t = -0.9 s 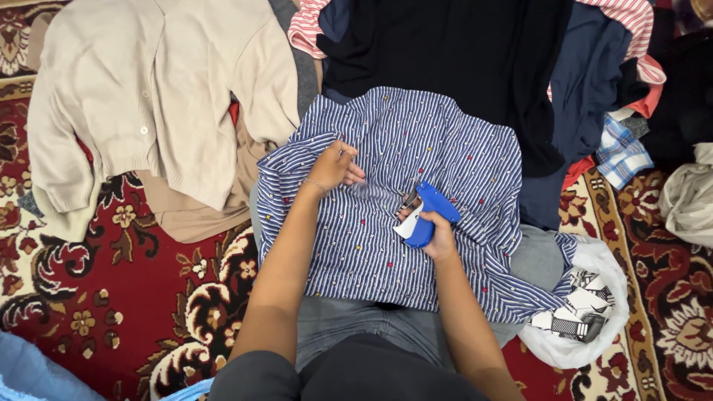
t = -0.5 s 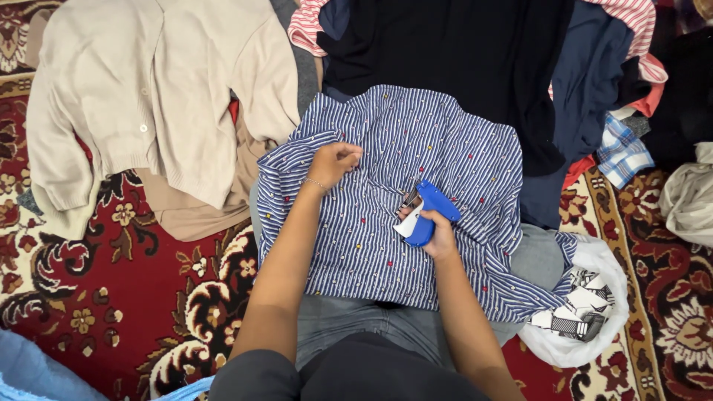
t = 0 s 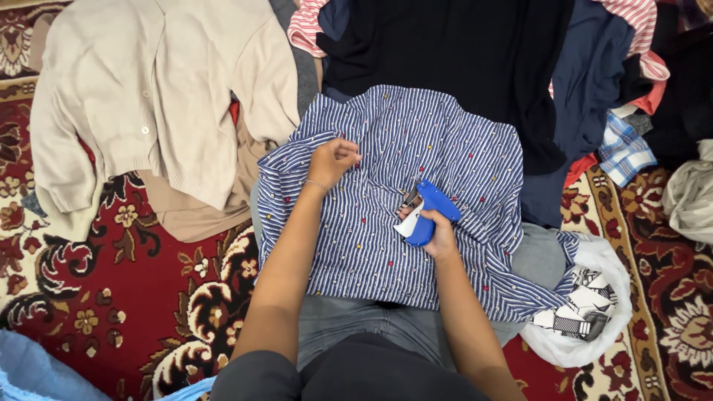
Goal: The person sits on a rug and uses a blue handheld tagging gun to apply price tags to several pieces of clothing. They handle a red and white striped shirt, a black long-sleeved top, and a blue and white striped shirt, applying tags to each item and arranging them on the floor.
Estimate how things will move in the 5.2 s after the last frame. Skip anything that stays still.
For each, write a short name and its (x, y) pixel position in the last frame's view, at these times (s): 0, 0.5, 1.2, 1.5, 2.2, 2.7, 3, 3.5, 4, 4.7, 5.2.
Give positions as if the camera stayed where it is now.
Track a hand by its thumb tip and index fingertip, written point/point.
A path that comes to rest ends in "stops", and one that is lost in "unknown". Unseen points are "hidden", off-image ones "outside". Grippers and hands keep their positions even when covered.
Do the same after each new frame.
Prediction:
blue tagging gun: (429, 212) (428, 212) (476, 210) (576, 247) (517, 216) (468, 208) stops
black and white price tag: (409, 199) (408, 200) (460, 195) (563, 220) (501, 195) (453, 192) stops
left hand: (358, 159)/(357, 148) (357, 158)/(353, 152) (446, 179)/(448, 174) (543, 211)/(546, 205) (425, 160)/(432, 151) (360, 180)/(364, 157) (357, 183)/(366, 163) (364, 179)/(376, 174) (372, 188)/(373, 175) (364, 174)/(374, 170) (364, 183)/(372, 167)
right hand: (418, 204)/(417, 201) (419, 206)/(416, 202) (470, 206)/(463, 197) (574, 238)/(566, 226) (514, 211)/(504, 202) (461, 201)/(455, 197) stops

